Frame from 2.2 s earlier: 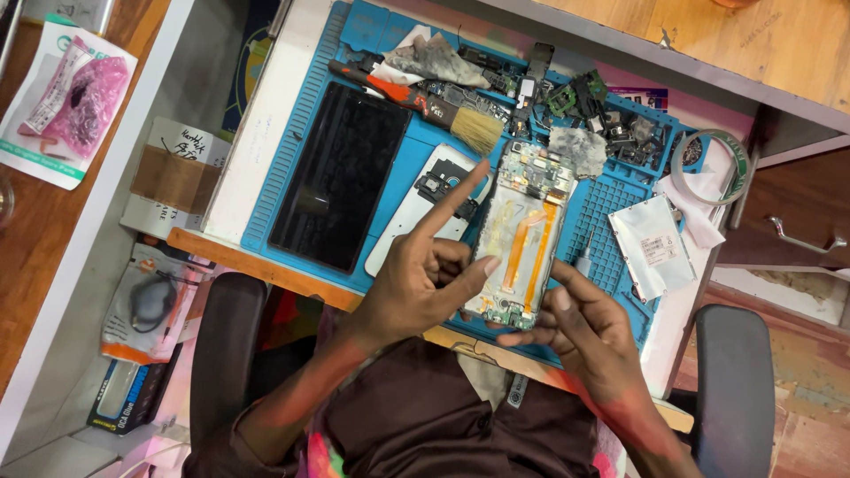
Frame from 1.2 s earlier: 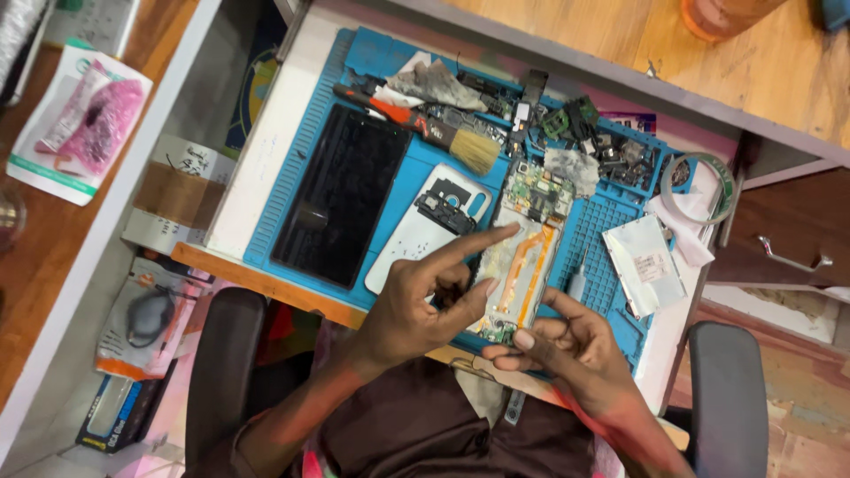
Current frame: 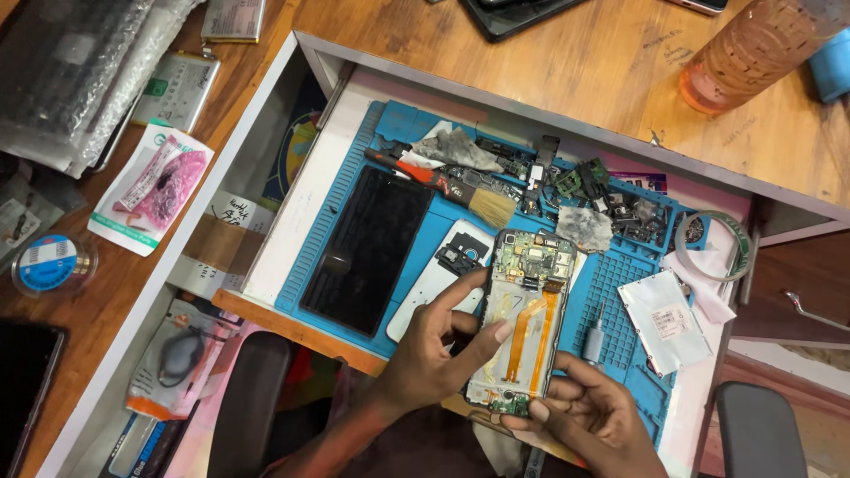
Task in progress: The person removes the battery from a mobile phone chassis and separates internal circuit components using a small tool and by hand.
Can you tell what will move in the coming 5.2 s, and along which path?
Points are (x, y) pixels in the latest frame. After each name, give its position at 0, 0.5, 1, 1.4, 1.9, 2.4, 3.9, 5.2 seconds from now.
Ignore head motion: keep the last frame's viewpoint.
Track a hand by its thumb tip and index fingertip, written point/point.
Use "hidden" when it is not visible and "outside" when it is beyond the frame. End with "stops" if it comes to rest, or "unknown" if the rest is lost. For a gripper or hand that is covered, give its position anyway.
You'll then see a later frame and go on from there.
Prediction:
opened phone chassis with orange flex cables: (522, 323) (522, 325) (556, 378) (546, 366) (544, 361) (544, 362) (547, 363) (552, 368)
left hand: (503, 334)/(496, 270) (503, 338)/(498, 275) (540, 388)/(542, 326) (531, 374)/(526, 311) (529, 372)/(526, 307) (533, 376)/(533, 306) (533, 381)/(534, 309) (540, 385)/(536, 308)
right hand: (541, 402)/(532, 344) (535, 406)/(522, 354) (617, 346)/(599, 311) (591, 351)/(596, 319) (598, 349)/(608, 336) (586, 341)/(596, 298) (588, 343)/(578, 311) (588, 346)/(578, 321)

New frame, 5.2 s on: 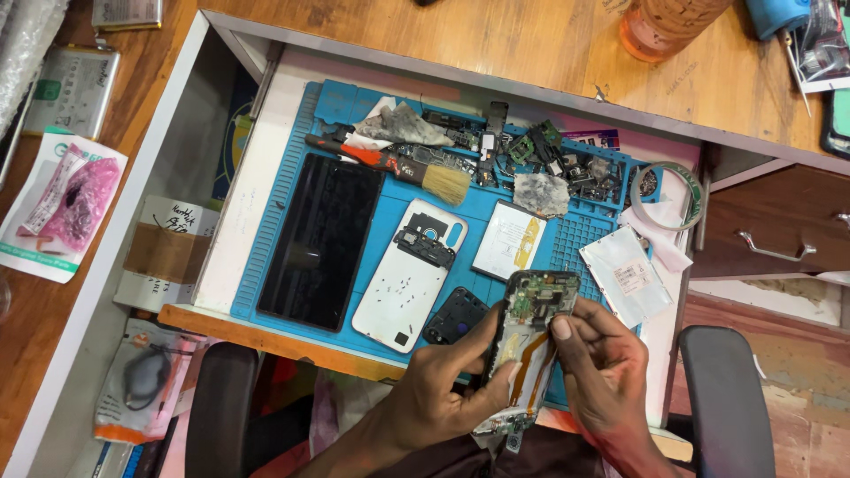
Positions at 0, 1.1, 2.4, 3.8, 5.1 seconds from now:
opened phone chassis with orange flex cables: (526, 352) (517, 337) (489, 319) (479, 318) (471, 267)
left hand: (514, 373)/(504, 295) (506, 363)/(494, 288) (496, 343)/(495, 321) (491, 333)/(488, 312) (490, 339)/(496, 327)
right hand: (560, 325)/(550, 299) (556, 320)/(563, 297) (534, 353)/(537, 334) (525, 370)/(544, 307) (557, 330)/(548, 307)

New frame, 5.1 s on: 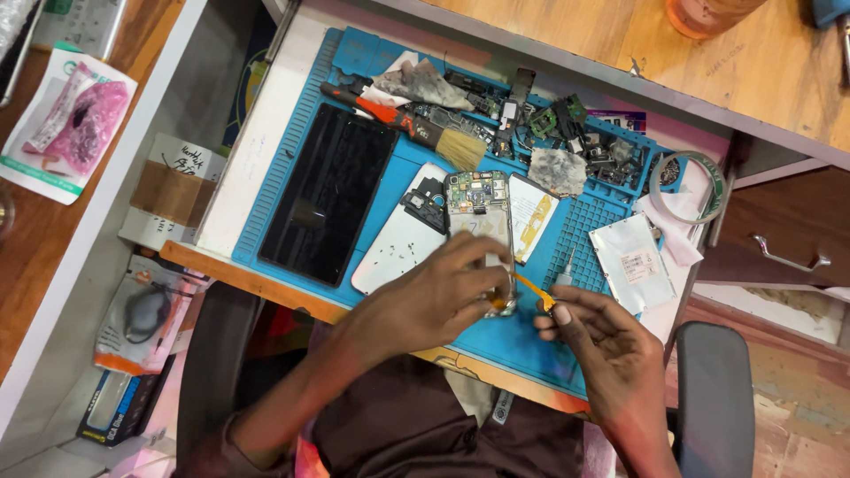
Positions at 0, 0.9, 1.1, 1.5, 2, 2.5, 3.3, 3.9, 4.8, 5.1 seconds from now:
left hand: (492, 314)/(500, 302) (526, 312)/(523, 290) (528, 311)/(525, 298) (529, 314)/(525, 300) (527, 308)/(521, 295) (524, 302)/(521, 291) (533, 308)/(522, 274) (535, 312)/(527, 299) (520, 318)/(526, 280) (499, 265)/(473, 200)
right hand: (562, 313)/(555, 290) (554, 317)/(556, 287) (558, 316)/(560, 288) (553, 317)/(561, 284) (546, 320)/(555, 286) (544, 319)/(553, 286) (542, 312)/(560, 271) (543, 315)/(568, 272) (545, 315)/(553, 278) (564, 304)/(575, 271)

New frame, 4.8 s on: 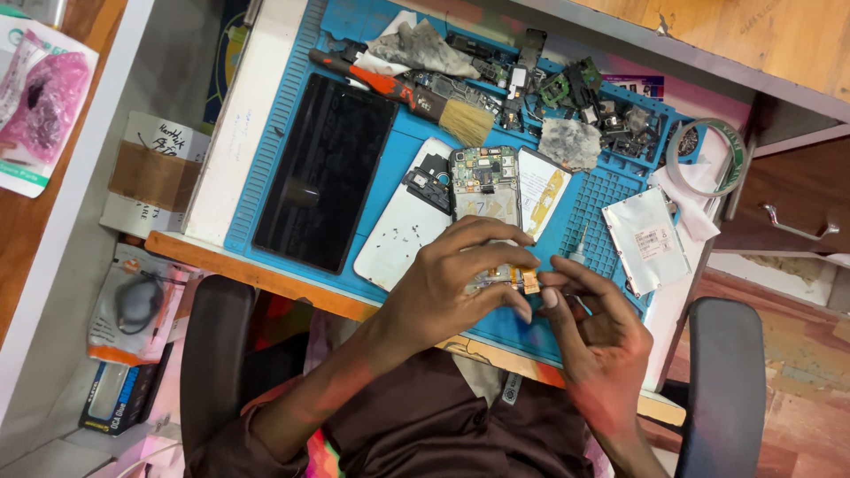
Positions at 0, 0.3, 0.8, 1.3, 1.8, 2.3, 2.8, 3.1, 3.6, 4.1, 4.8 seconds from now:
opened phone chassis with orange flex cables: (487, 216) (487, 216) (478, 221) (499, 215) (508, 226) (512, 228) (510, 231) (512, 233) (515, 233) (462, 185) (394, 158)
silver phone battery with yellow adhesive: (539, 193) (539, 193) (539, 193) (539, 193) (539, 193) (539, 193) (539, 193) (539, 193) (539, 193) (539, 193) (517, 200)
left hand: (524, 304)/(531, 264) (503, 248)/(476, 178) (494, 256)/(492, 213) (485, 254)/(470, 228) (490, 254)/(488, 220) (496, 260)/(495, 226) (491, 258)/(492, 214) (491, 257)/(495, 216) (502, 258)/(502, 183) (437, 214)/(441, 141) (382, 183)/(368, 104)
right hand: (549, 299)/(558, 260) (570, 288)/(582, 253) (529, 209)/(537, 173) (535, 195)/(544, 150) (551, 199)/(554, 162) (553, 198)/(555, 162) (544, 194)/(534, 171) (544, 195)/(533, 178) (548, 191)/(536, 178) (648, 154)/(621, 135) (522, 244)/(555, 171)

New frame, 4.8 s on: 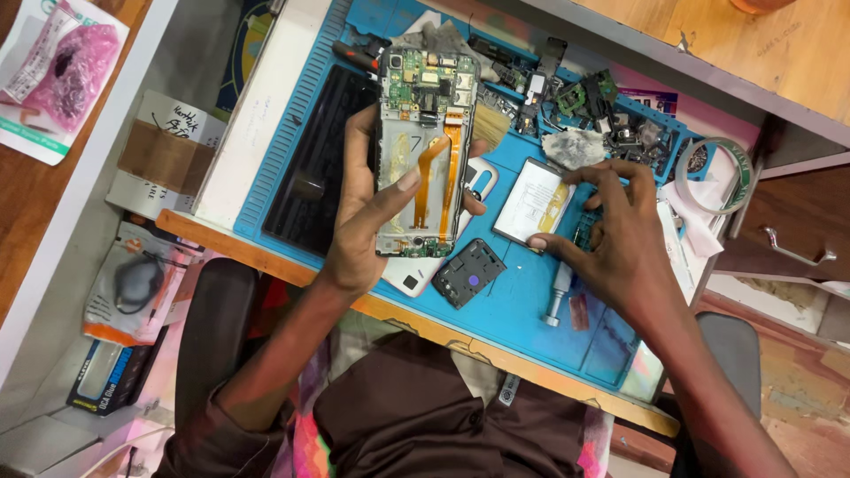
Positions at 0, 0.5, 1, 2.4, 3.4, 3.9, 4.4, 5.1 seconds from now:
opened phone chassis with orange flex cables: (425, 153) (425, 154) (431, 160) (465, 169) (464, 182) (457, 206) (445, 221) (477, 230)
silver phone battery with yellow adhesive: (534, 204) (532, 204) (540, 216) (505, 241) (501, 288) (518, 332) (520, 249) (482, 258)
left hand: (414, 175)/(404, 98) (426, 177)/(409, 106) (446, 190)/(415, 111) (489, 248)/(468, 248) (486, 254)/(488, 251) (461, 217)/(402, 106) (443, 176)/(458, 165) (422, 171)/(465, 160)
right hand: (536, 247)/(575, 178) (528, 248)/(587, 186) (527, 255)/(594, 198) (513, 268)/(488, 259) (506, 320)/(504, 254) (547, 343)/(516, 315) (535, 251)/(526, 235) (503, 273)/(507, 249)

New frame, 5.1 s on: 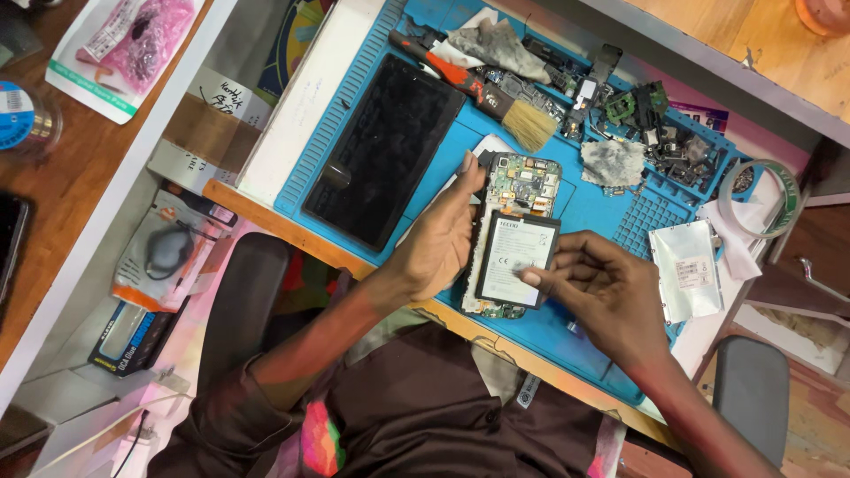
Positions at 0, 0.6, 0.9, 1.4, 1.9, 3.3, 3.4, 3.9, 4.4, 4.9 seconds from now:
opened phone chassis with orange flex cables: (511, 232) (516, 239) (520, 239) (519, 240) (518, 235) (670, 302) (657, 308) (656, 308) (583, 306) (596, 298)
silver phone battery with yellow adhesive: (517, 260) (517, 263) (520, 265) (519, 265) (523, 262) (702, 355) (718, 363) (712, 384) (607, 328) (585, 325)
left hand: (463, 169)/(504, 162) (478, 179)/(529, 187) (497, 204)/(525, 181) (495, 196)/(527, 186) (485, 190)/(521, 180) (749, 442)/(649, 163) (728, 450)/(655, 179) (704, 455)/(668, 205) (633, 257)/(605, 144) (596, 260)/(608, 175)
right hand: (534, 277)/(539, 254) (527, 277)/(538, 260) (530, 273)/(551, 270) (527, 278)/(549, 269) (537, 274)/(556, 268) (636, 286)/(610, 259) (632, 292)/(607, 264) (627, 304)/(598, 278) (643, 310)/(613, 283) (636, 315)/(617, 303)

